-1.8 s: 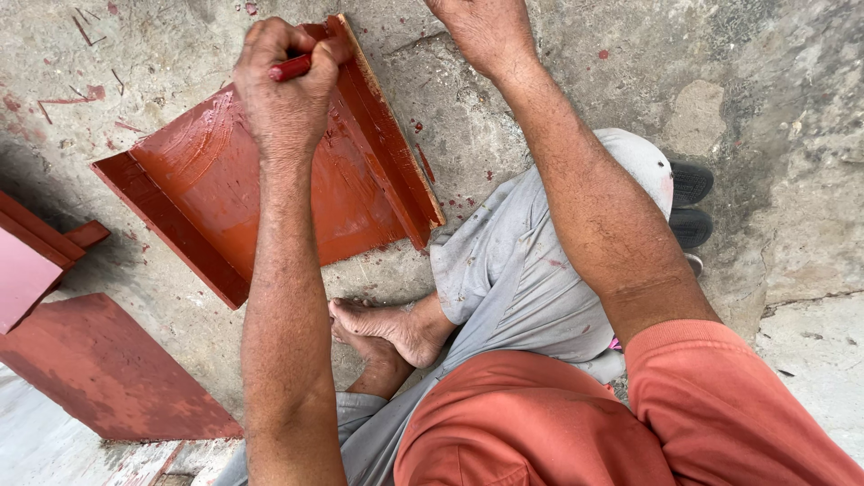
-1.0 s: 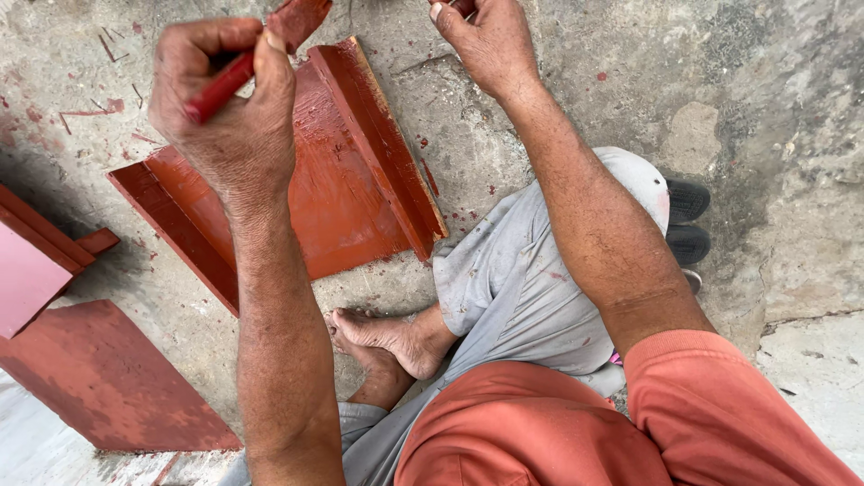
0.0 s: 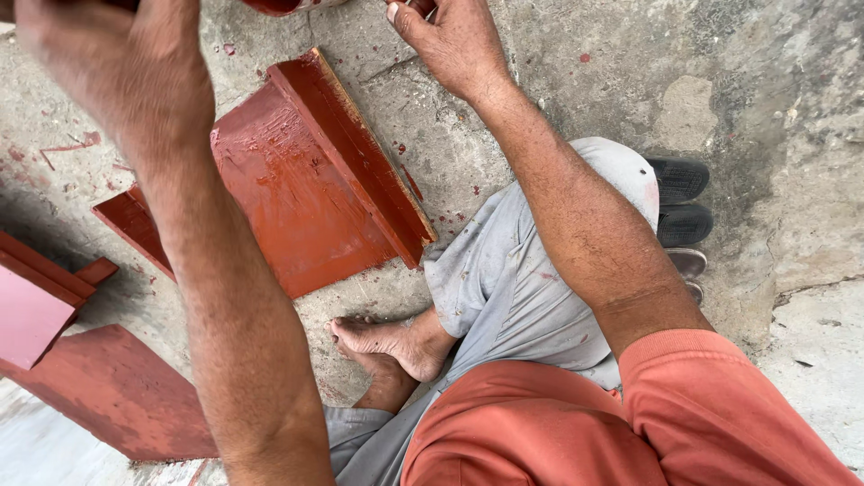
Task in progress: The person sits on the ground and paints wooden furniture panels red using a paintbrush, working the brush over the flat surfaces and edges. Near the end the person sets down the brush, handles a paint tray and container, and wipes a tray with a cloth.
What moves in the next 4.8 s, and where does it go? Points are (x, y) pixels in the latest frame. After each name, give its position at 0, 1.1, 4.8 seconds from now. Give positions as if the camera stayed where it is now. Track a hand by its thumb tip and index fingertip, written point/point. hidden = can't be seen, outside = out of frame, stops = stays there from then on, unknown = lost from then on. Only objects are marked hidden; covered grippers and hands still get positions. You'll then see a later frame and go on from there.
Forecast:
red-handled paintbrush: hidden (318, 113) (406, 236)
left hand: outside (321, 111)/(315, 106) (408, 233)/(405, 223)

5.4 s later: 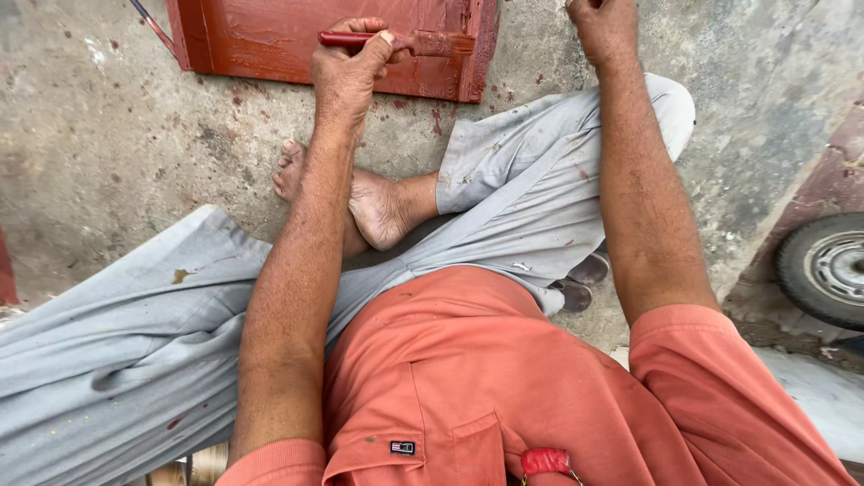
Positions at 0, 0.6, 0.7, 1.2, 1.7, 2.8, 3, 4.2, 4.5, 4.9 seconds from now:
red-handled paintbrush: (398, 42) (354, 23) (328, 0) (47, 86) (152, 127) (96, 106) (136, 110) (255, 121) (264, 115) (264, 115)
left hand: (393, 26)/(385, 16) outside outside (65, 39)/(91, 50) (171, 122)/(174, 114) (155, 100)/(148, 98) (185, 105)/(179, 103) (266, 132)/(264, 126) (200, 216)/(188, 207) outside
right hand: outside (538, 27)/(547, 17) (537, 24)/(545, 16) (548, 25)/(555, 19) (556, 30)/(567, 22) (553, 36)/(561, 27) (555, 28)/(562, 21) (481, 37)/(485, 30) (439, 17)/(438, 11) (415, 26)/(412, 18)

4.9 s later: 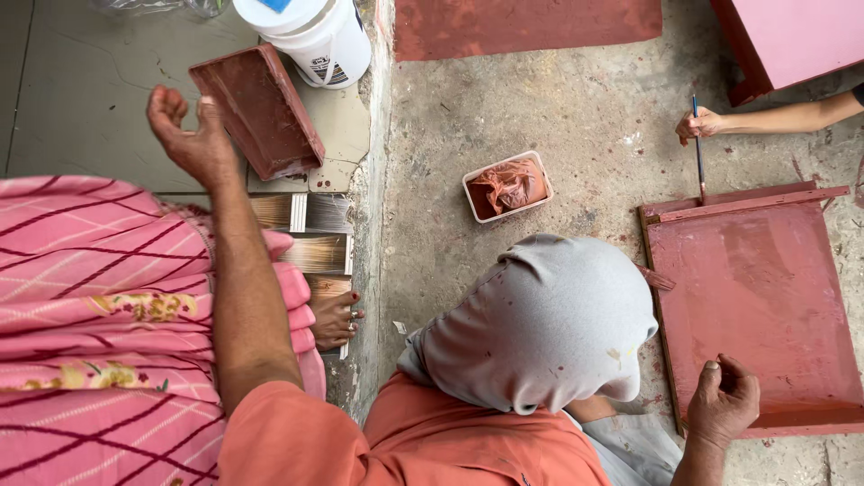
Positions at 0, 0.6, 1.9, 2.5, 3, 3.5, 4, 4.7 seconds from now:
paint-stained rectangular tray: (259, 113) (317, 143) (449, 121) (426, 152) (789, 333) outside outside outside
left hand: (223, 98)/(177, 81) (273, 136)/(264, 134) (431, 97)/(435, 88) (429, 199)/(422, 192) (719, 313)/(711, 286) outside outside (641, 481)/(663, 483)
right hand: (714, 366)/(718, 362) (713, 360)/(715, 357) (697, 389)/(701, 385) (672, 385)/(675, 387) (719, 399)/(816, 405) outside outside outside

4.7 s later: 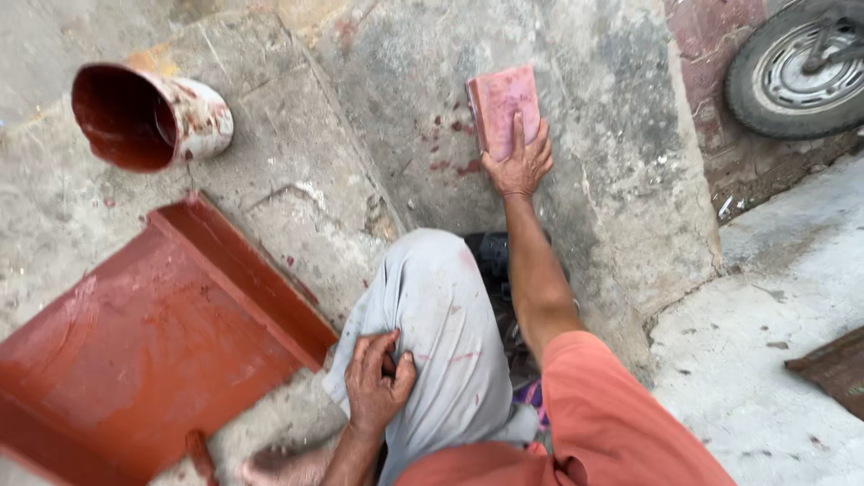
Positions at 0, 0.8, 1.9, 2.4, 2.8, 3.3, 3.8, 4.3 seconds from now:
paint-stained rectangular tray: (506, 113) (567, 76) (478, 280) outside outside outside outside outside
left hand: (406, 353)/(396, 331) (404, 336)/(394, 319) (344, 435)/(342, 405) outside outside/(264, 482) outside outside outside
right hand: (487, 132)/(549, 87) (541, 105)/(594, 68) (571, 293)/(474, 237) (237, 435)/(229, 442) (272, 436)/(273, 423) (298, 482)/(261, 469) (294, 450)/(262, 444) (262, 437)/(239, 426)

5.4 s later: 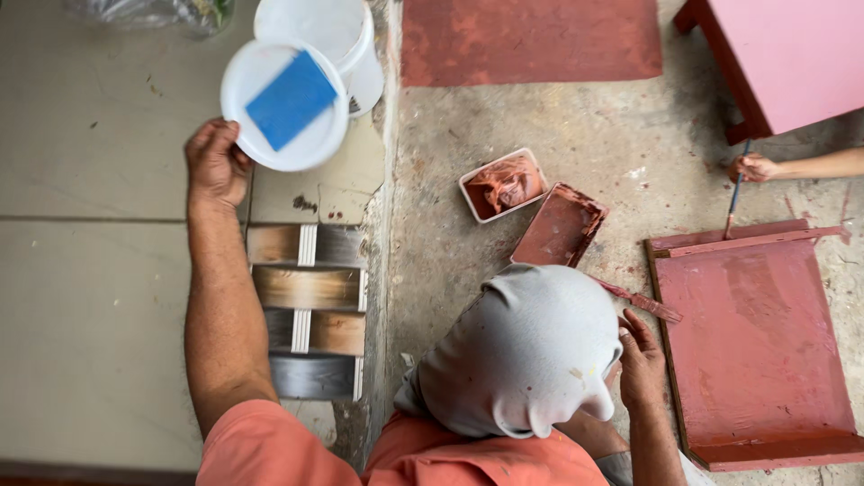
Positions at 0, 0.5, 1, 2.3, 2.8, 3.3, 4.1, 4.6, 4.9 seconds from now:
white plastic bucket: (331, 47) (331, 47) (331, 47) (331, 47) (332, 46) (370, 109) (561, 215) (597, 238) (585, 246)
round white lid: (285, 105) (304, 185) (305, 188) (314, 204) stops
blue plastic scraper: (290, 100) (312, 180) (310, 183) (293, 210) (266, 22) (321, 90) (600, 192) (644, 229) (627, 241)
left hand: (237, 122)/(237, 124) (307, 206)/(292, 163) (307, 219)/(288, 175) (298, 218)/(283, 208) (281, 18)/(272, 16) (338, 107)/(328, 79) (564, 199)/(570, 184) (606, 231)/(605, 227) (581, 248)/(588, 238)
right hand: (622, 331)/(624, 311) (624, 332)/(629, 315) (618, 315)/(621, 296) (591, 255)/(590, 233) (534, 171)/(537, 147) (415, 131)/(425, 89) (611, 232)/(629, 207) (661, 259)/(675, 235) (642, 261)/(655, 240)

